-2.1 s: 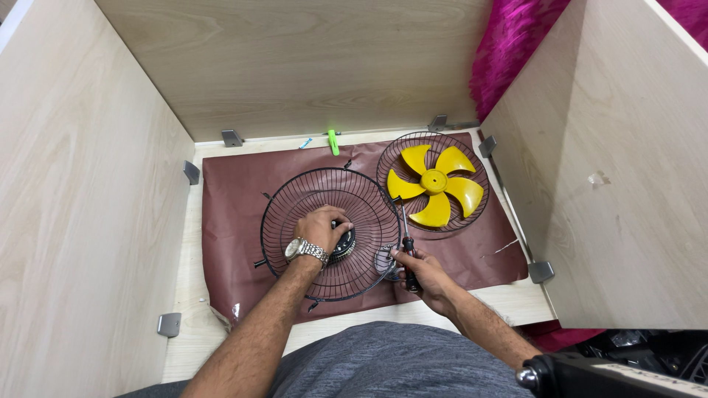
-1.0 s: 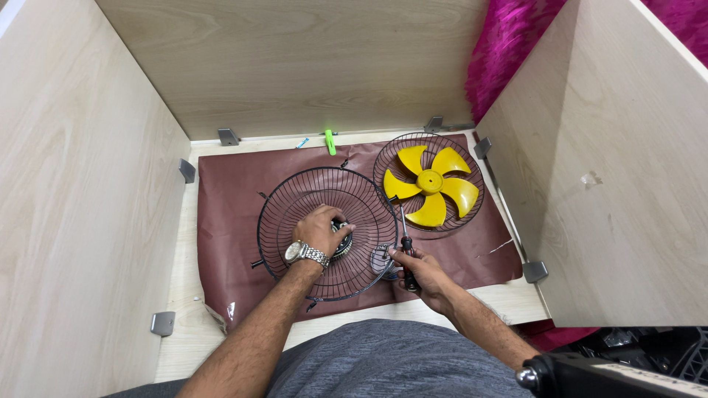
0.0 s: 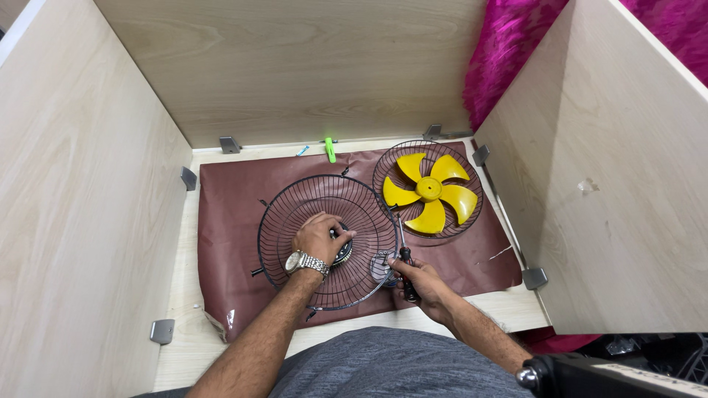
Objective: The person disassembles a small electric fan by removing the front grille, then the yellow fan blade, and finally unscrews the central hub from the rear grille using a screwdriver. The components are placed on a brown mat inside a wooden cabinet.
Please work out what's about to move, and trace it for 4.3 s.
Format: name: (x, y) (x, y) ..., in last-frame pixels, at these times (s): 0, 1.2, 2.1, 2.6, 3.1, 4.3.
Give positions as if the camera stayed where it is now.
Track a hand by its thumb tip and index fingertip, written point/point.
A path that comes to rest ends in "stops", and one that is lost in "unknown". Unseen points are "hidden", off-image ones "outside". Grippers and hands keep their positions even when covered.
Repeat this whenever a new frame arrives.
left hand: (354, 235)/(340, 235) (347, 232)/(344, 231) (350, 235)/(337, 229) (352, 237)/(341, 216) (354, 237)/(339, 235) (351, 238)/(340, 235)

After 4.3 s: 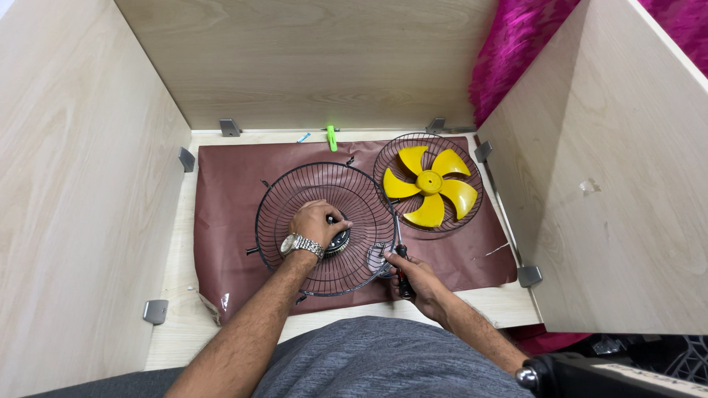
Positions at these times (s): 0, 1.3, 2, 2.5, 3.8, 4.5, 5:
black-handled screwdriver: (402, 254) (403, 253) (403, 253) (403, 253) (407, 256) (403, 257) (414, 245)

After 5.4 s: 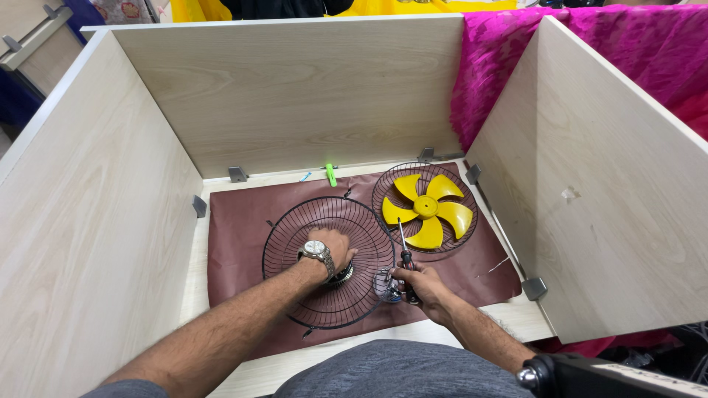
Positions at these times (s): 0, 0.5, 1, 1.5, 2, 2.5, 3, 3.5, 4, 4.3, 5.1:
black-handled screwdriver: (407, 260) (402, 261) (401, 268) (400, 268) (401, 270) (401, 273) stops
right hand: (393, 272)/(396, 270) (389, 277)/(393, 276) (388, 283)/(390, 280) (387, 281)/(389, 280) (387, 281)/(391, 281) (387, 283)/(390, 285) stops

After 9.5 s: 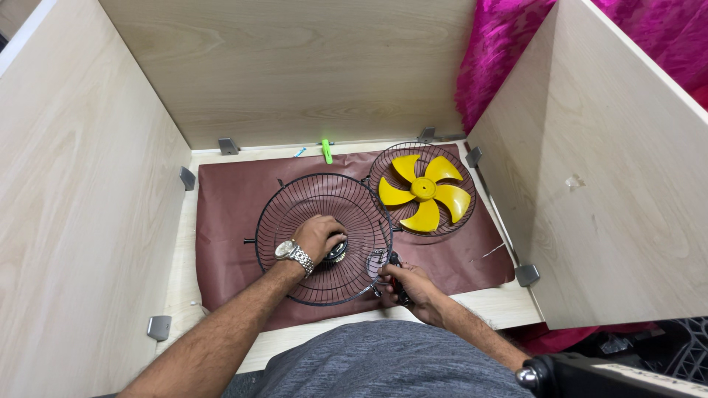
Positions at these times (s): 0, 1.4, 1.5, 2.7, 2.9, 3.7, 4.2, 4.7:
left hand: (345, 237)/(343, 232) (349, 237)/(337, 232) (351, 238)/(342, 226) (347, 236)/(339, 223) (348, 240)/(340, 227) (345, 235)/(338, 231) (342, 235)/(342, 219) (342, 236)/(344, 209)

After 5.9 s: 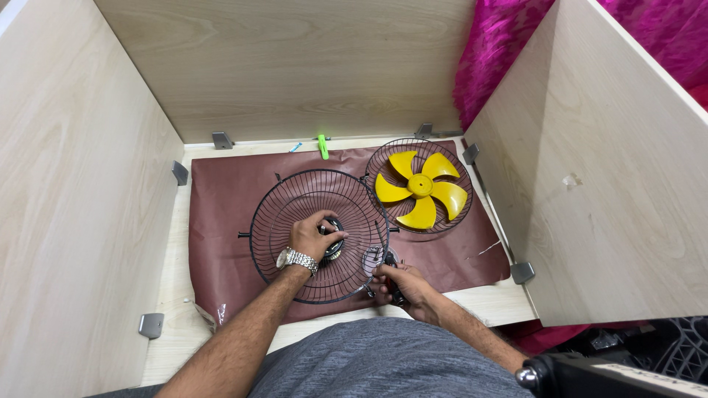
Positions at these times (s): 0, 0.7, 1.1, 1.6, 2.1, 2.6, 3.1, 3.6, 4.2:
black-handled screwdriver: (391, 260) (391, 261) (393, 261) (393, 262) (394, 265) (415, 256) (431, 246) (402, 249) (402, 249)
left hand: (345, 233)/(335, 216) (340, 235)/(344, 215) (339, 235)/(344, 220) (342, 244)/(344, 234) (342, 247)/(347, 241) (346, 242)/(350, 233) (354, 237)/(352, 226) (405, 272)/(405, 255) (307, 232)/(305, 221)
right hand: (375, 271)/(377, 275) (378, 270)/(378, 275) (379, 271)/(379, 276) (378, 272)/(384, 276) (378, 274)/(383, 279) (411, 258)/(406, 265) (432, 263)/(442, 247) (410, 253)/(389, 259) (418, 250)/(400, 257)

